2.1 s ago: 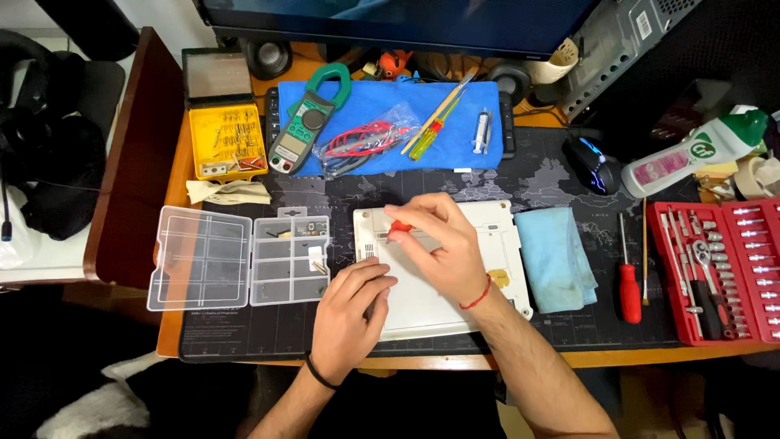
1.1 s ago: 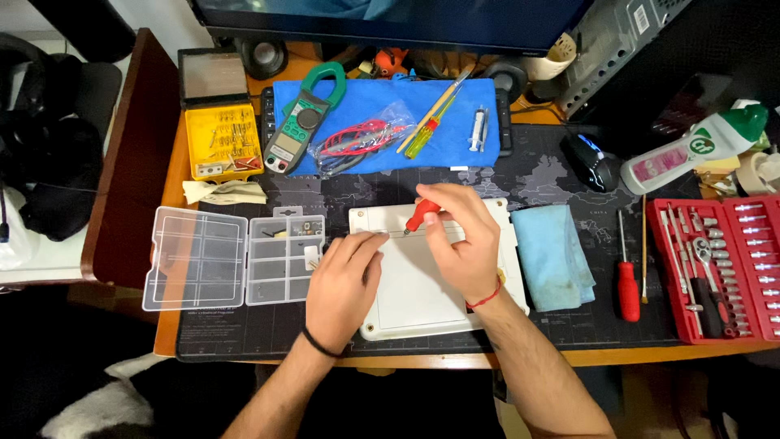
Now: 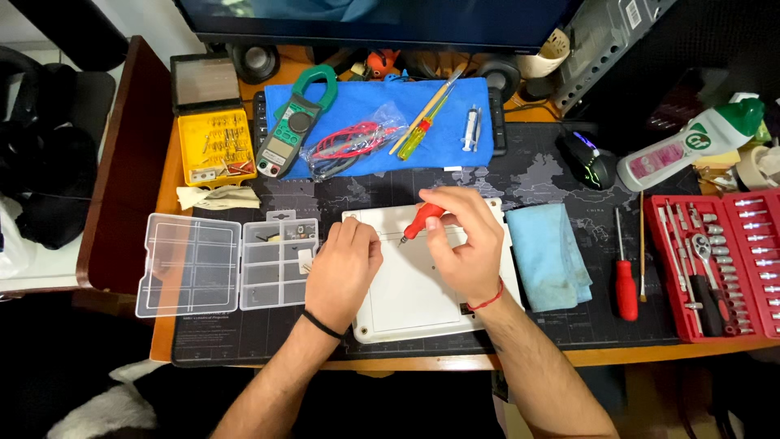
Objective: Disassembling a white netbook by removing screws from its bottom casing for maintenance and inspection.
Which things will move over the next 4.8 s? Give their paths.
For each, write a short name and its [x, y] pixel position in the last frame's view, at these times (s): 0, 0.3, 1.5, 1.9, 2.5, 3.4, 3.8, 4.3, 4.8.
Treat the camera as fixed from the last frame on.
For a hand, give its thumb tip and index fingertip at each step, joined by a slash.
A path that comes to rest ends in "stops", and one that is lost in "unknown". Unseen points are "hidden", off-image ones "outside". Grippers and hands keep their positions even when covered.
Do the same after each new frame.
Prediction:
red screwdriver with yellow cap: [422, 219] [421, 218] [421, 219] [416, 222] [417, 223] [434, 210] [462, 203] [455, 216] [449, 219]
tiny casing screw: hidden hidden [366, 275] [285, 284] [240, 291] hidden hidden hidden hidden
left hand: [368, 244]/[368, 246] [369, 243]/[366, 246] [358, 276]/[365, 277] [283, 291]/[280, 278] [237, 300]/[235, 282] [343, 305]/[353, 295] [410, 299]/[414, 280] [399, 282]/[412, 280] [401, 282]/[413, 283]
right hand: [433, 215]/[424, 195] [434, 214]/[424, 195] [434, 212]/[426, 192] [426, 215]/[425, 194] [428, 219]/[433, 199] [451, 210]/[457, 185] [468, 206]/[468, 175] [458, 221]/[458, 198] [453, 225]/[449, 201]

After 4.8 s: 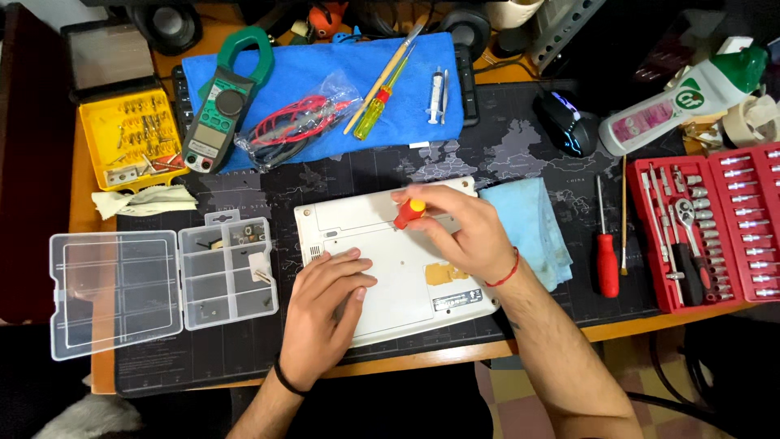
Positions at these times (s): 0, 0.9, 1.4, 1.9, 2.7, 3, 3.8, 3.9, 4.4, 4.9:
red screwdriver with yellow cap: [409, 213] [405, 214] [405, 226] [404, 225] [395, 213] [373, 225] [376, 232] [380, 220] [386, 224] [386, 231]
left hand: [360, 288]/[375, 286] [361, 290]/[376, 287] [361, 291]/[376, 288] [361, 290]/[376, 289] [359, 291]/[365, 275] [348, 291]/[357, 277] [345, 288]/[356, 279] [343, 288]/[356, 278] [349, 274]/[357, 269] [349, 277]/[358, 272]
right hand: [415, 219]/[408, 192] [392, 227]/[403, 201] [390, 245]/[394, 214] [398, 223]/[395, 214] [395, 207]/[389, 187] [380, 230]/[364, 209] [371, 222]/[365, 220] [380, 217]/[364, 206] [399, 217]/[371, 199] [403, 227]/[371, 216]

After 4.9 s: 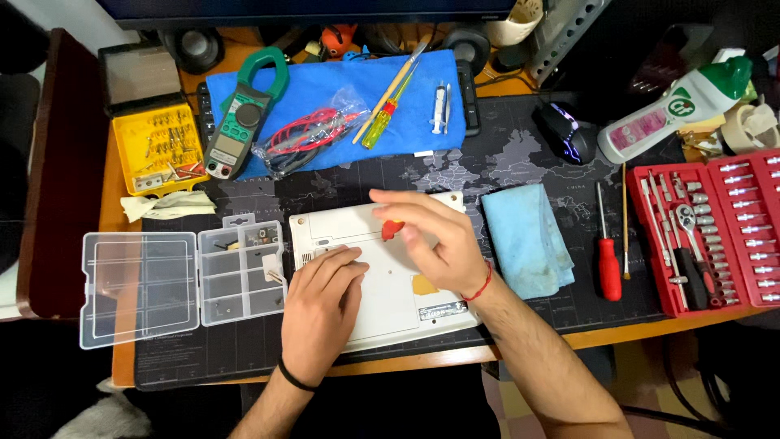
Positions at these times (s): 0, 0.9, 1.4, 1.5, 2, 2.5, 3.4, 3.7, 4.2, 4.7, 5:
red screwdriver with yellow cap: [391, 228] [392, 231] [393, 230] [392, 228] [387, 224] [389, 227] [386, 228] [389, 227] [391, 224] [402, 218] [423, 208]
left hand: [356, 275]/[365, 270] [358, 276]/[364, 271] [356, 276]/[364, 271] [358, 276]/[364, 271] [358, 276]/[364, 271] [358, 277]/[364, 272] [358, 275]/[364, 270] [357, 276]/[364, 270] [358, 275]/[364, 272] [360, 275]/[367, 262] [374, 246]/[384, 239]
right hand: [407, 224]/[377, 214] [387, 236]/[380, 221] [383, 233]/[383, 221] [385, 228]/[382, 214] [401, 220]/[379, 205] [384, 232]/[377, 216] [384, 228]/[378, 219] [381, 231]/[381, 218] [393, 218]/[380, 205] [403, 212]/[394, 195] [428, 196]/[422, 178]

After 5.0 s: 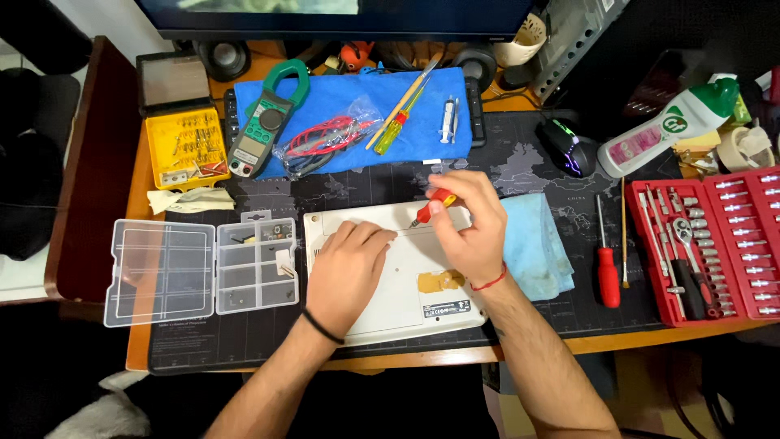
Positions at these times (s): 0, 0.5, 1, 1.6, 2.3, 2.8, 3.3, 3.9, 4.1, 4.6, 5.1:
red screwdriver with yellow cap: [433, 207] [442, 202] [444, 199] [446, 198] [444, 199] [440, 200] [428, 210] [433, 211] [433, 210] [434, 207] [436, 200]
tiny casing screw: hidden hidden hidden hidden [392, 259] [378, 272] [366, 282] [221, 298] [206, 298] hidden hidden
left hand: [384, 245]/[393, 239] [389, 238]/[391, 242] [388, 236]/[384, 238] [391, 236]/[385, 238] [388, 260]/[390, 260] [375, 274]/[373, 233] [367, 284]/[371, 276] [219, 301]/[215, 288] [204, 299]/[200, 290] [188, 307]/[200, 293] [244, 290]/[252, 278]
right hand: [437, 197]/[432, 179] [448, 193]/[446, 175] [451, 190]/[451, 172] [455, 189]/[455, 171] [454, 190]/[455, 172] [448, 192]/[452, 174] [425, 211]/[442, 186] [438, 214]/[453, 192] [437, 211]/[456, 190] [440, 205]/[456, 188] [437, 203]/[451, 175]

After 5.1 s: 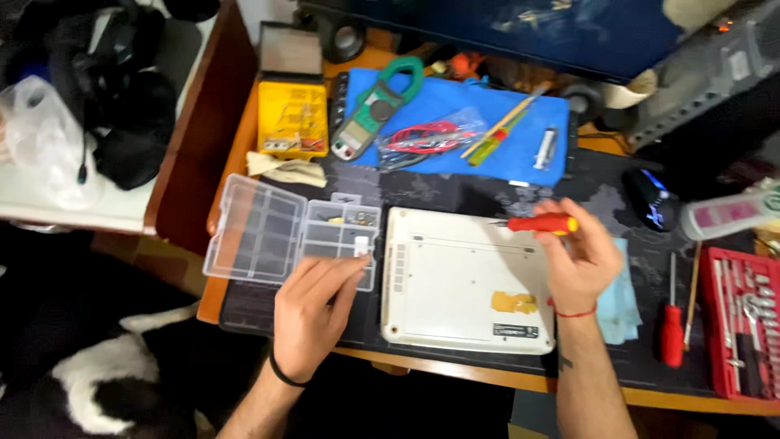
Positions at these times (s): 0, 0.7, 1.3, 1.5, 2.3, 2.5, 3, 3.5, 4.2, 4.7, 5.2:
red screwdriver with yellow cap: [539, 224] [545, 229] [565, 227] [572, 215] [564, 241] [528, 259] [513, 259] [510, 270] [502, 273] [504, 272] [506, 277]
left hand: [358, 270]/[368, 261] [482, 291]/[483, 269] [473, 290]/[476, 268] [470, 289]/[475, 268] [448, 285]/[484, 279] [437, 278]/[471, 267] [415, 265]/[404, 219] [420, 275]/[431, 230] [459, 276]/[459, 244] [458, 275]/[461, 250] [457, 275]/[463, 252]
right hand: [539, 228]/[562, 204] [542, 233]/[569, 210] [561, 231]/[585, 206] [570, 219]/[588, 190] [559, 248]/[575, 219] [519, 272]/[531, 240] [504, 265]/[513, 237] [508, 272]/[500, 251] [483, 278]/[493, 258] [496, 274]/[495, 257] [498, 276]/[499, 263]

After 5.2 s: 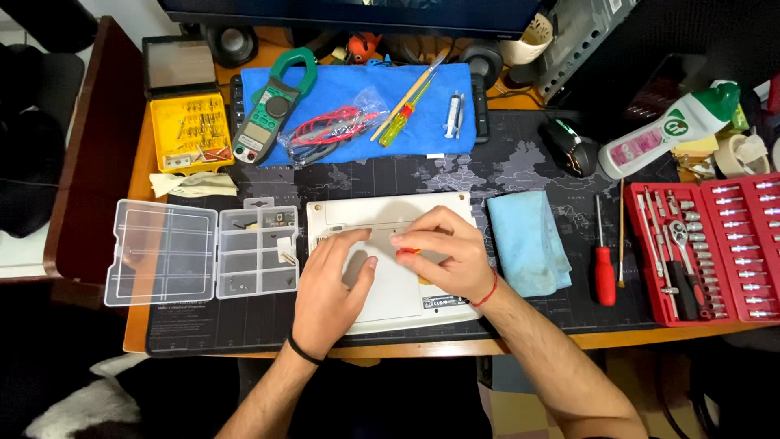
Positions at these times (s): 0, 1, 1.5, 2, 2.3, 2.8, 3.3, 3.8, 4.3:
left hand: [371, 259]/[371, 235] [360, 255]/[352, 219] [366, 256]/[367, 230] [367, 255]/[373, 236] [369, 256]/[374, 239] [368, 257]/[375, 242] [369, 258]/[376, 247] stops
right hand: [398, 252]/[395, 240] [407, 245]/[381, 234] [416, 236]/[391, 232] [417, 238]/[390, 239] [404, 247]/[395, 241] [411, 242]/[392, 237] [415, 237]/[390, 229] [411, 243]/[387, 236] [402, 253]/[400, 234]

